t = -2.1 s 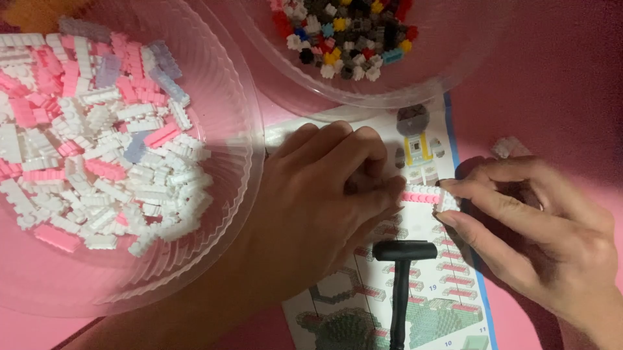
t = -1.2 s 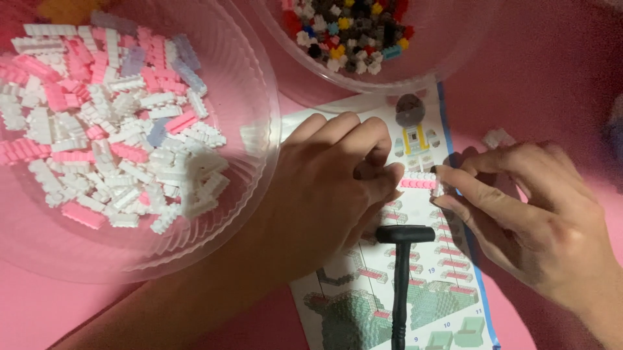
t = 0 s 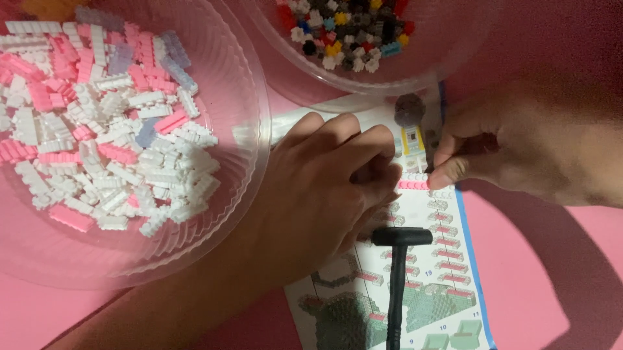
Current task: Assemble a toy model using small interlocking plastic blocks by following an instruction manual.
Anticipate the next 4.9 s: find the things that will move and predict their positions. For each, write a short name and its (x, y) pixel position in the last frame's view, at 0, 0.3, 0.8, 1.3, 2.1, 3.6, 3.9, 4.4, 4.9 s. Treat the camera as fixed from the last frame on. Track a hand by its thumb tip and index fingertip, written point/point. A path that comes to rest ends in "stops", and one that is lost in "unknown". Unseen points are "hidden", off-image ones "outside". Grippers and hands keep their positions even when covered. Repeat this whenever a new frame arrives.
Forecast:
white block assembly with short pink stripe: (414, 183) (413, 183) (416, 178) (416, 183) (422, 168) (434, 162) stops
white block assembly with long pink stripe: hidden hidden hidden hidden hidden (507, 153) (503, 160) (499, 200) (446, 190)
left hand: (382, 175)/(381, 180) (383, 189)/(388, 187) (386, 203)/(374, 204) (410, 197)/(375, 191) (399, 162)/(374, 167) (417, 195)/(392, 143) (398, 182)/(385, 161) (396, 146)/(374, 161) (414, 165)/(388, 167)
right hand: (427, 184)/(442, 181) (430, 197)/(478, 174) (429, 190)/(498, 165) (439, 187)/(499, 171) (432, 190)/(455, 146) (518, 161)/(531, 154) (510, 165)/(523, 159) (499, 197)/(509, 191) (468, 202)/(492, 164)

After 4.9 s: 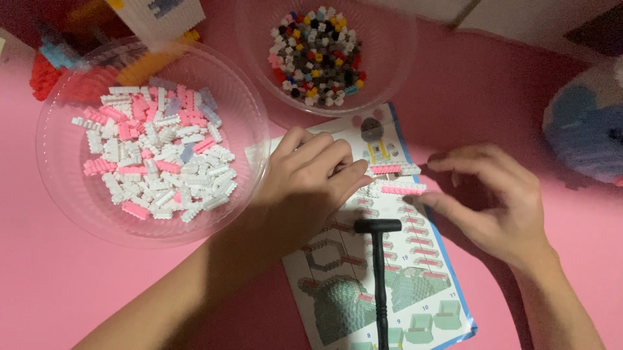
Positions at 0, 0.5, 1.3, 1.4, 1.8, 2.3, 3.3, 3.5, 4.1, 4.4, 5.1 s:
black toy hammer: (379, 259) (379, 259) (373, 271) (376, 277) (364, 294) stops
white block assembly with short pink stripe: (391, 169) (393, 164) (426, 174) (425, 178) (426, 176) (423, 181) (403, 188) (405, 185) (405, 189) (409, 189) (410, 186)
left hand: (370, 170)/(352, 173) (377, 182)/(370, 159) (398, 333)/(380, 300) (406, 337)/(396, 285) (358, 217)/(356, 200) (350, 209)/(338, 199) (375, 188)/(375, 180) (374, 184)/(373, 180) (373, 190)/(373, 180) (375, 193)/(375, 179) (377, 191)/(378, 177)
right hand: (420, 199)/(433, 168) (409, 180)/(411, 157) (441, 191)/(451, 176) (440, 193)/(449, 178) (444, 190)/(452, 176) (440, 192)/(452, 178) (427, 203)/(436, 191) (432, 197)/(429, 191) (432, 198)/(425, 199) (436, 201)/(430, 199) (440, 197)/(433, 195)

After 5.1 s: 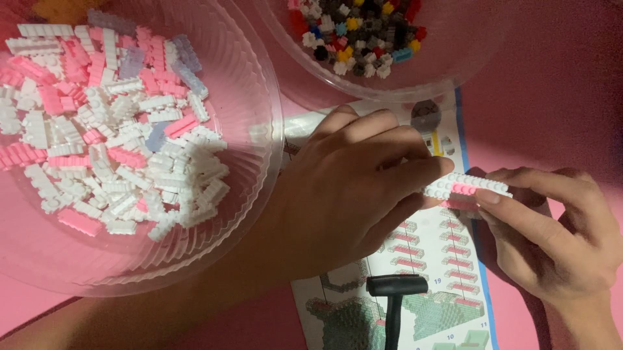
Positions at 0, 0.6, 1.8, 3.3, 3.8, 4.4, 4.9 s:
white block assembly with short pink stripe: (465, 187) (470, 186) (468, 186) (485, 190) (470, 193) (545, 186) (582, 169)
left hand: (426, 194)/(431, 177) (425, 196)/(435, 175) (425, 194)/(435, 175) (417, 207)/(437, 176) (437, 194)/(428, 184) (422, 210)/(432, 188) (425, 230)/(442, 190)
right hand: (493, 199)/(486, 196) (495, 193)/(490, 193) (496, 194)/(488, 192) (504, 191)/(513, 213) (500, 205)/(494, 210) (555, 261)/(578, 206) (605, 201)/(604, 182)

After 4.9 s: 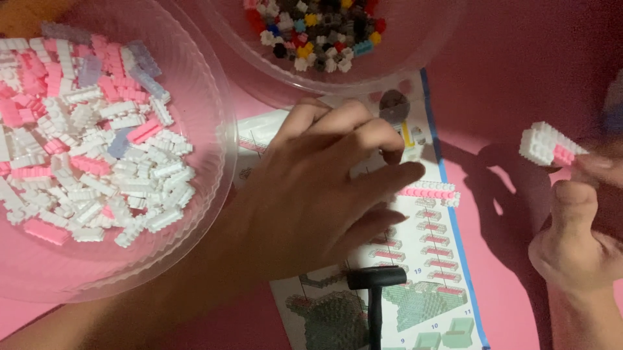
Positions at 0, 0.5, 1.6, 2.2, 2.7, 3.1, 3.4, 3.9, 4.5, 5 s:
white block assembly with short pink stripe: (559, 150) (547, 136) (426, 189) (422, 191) (420, 188) (421, 185) (417, 188) (415, 188) (422, 183) (424, 182)
left hand: (400, 220)/(409, 178) (398, 215)/(406, 195) (404, 205)/(393, 178) (404, 207)/(388, 178) (396, 198)/(395, 175) (387, 193)/(392, 169) (386, 195)/(383, 173) (384, 196)/(381, 174) (393, 189)/(399, 176) (403, 196)/(351, 212)
right hand: (582, 180)/(582, 162) (569, 165)/(576, 155) (456, 206)/(448, 198) (452, 206)/(450, 196) (454, 206)/(445, 195) (449, 202)/(443, 191) (437, 209)/(436, 196) (430, 205)/(433, 194) (433, 209)/(428, 187) (443, 206)/(434, 187)

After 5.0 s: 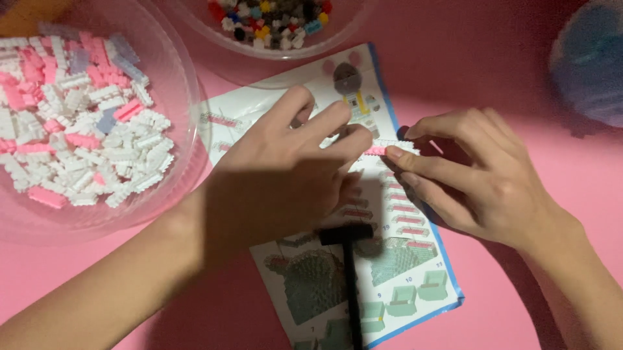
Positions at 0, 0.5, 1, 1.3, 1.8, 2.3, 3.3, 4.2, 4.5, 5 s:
white block assembly with short pink stripe: (382, 149) (384, 146) (386, 163) (380, 171) (380, 176) (382, 166) (372, 161) (383, 170) (381, 163) (421, 126)
white block assembly with long pink stripe: (382, 155) (384, 154) (386, 170) (380, 178) (380, 182) (382, 173) (372, 168) (383, 177) (381, 170) (419, 133)
left hand: (362, 163)/(318, 184) (357, 160)/(365, 133) (356, 177)/(364, 153) (364, 179)/(361, 169) (370, 178)/(349, 186) (349, 148)/(345, 167) (352, 149)/(353, 163) (351, 154)/(346, 172) (339, 141)/(334, 171) (346, 144)/(356, 120)
right hand: (403, 171)/(393, 154) (410, 157)/(407, 136) (398, 176)/(393, 155) (392, 180)/(386, 163) (378, 184)/(373, 169) (381, 177)/(381, 157) (377, 185)/(383, 155) (393, 178)/(384, 156) (395, 175)/(388, 156) (428, 138)/(432, 119)

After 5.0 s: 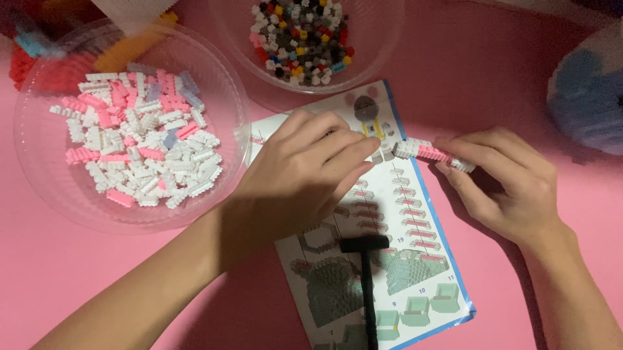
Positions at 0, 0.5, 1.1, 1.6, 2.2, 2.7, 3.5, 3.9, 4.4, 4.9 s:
black toy hammer: (367, 276) (367, 276) (367, 276) (367, 276) (348, 281) (359, 251) (357, 263) (352, 264) (352, 261) (359, 249)
white block assembly with short pink stripe: (433, 152) (434, 144) (441, 162) (416, 176) (405, 184) stops
white block assembly with long pink stripe: (432, 157) (433, 149) (441, 167) (416, 182) (406, 189) stops
left hand: (368, 165)/(377, 145) (349, 143)/(354, 131) (338, 164)/(338, 159) (339, 178)/(334, 173) (331, 162)/(323, 166) (332, 166)/(330, 163) (330, 160)/(323, 171) (327, 162)/(325, 167) (331, 160)/(328, 162) (335, 164)/(333, 163)
right hand: (440, 163)/(443, 145) (449, 150)/(456, 145) (441, 166)/(454, 151) (418, 198)/(442, 182) (346, 304)/(358, 249) (356, 265)/(384, 214) (352, 279)/(382, 226) (363, 292)/(388, 234) (345, 287)/(364, 248) (351, 271)/(382, 245)

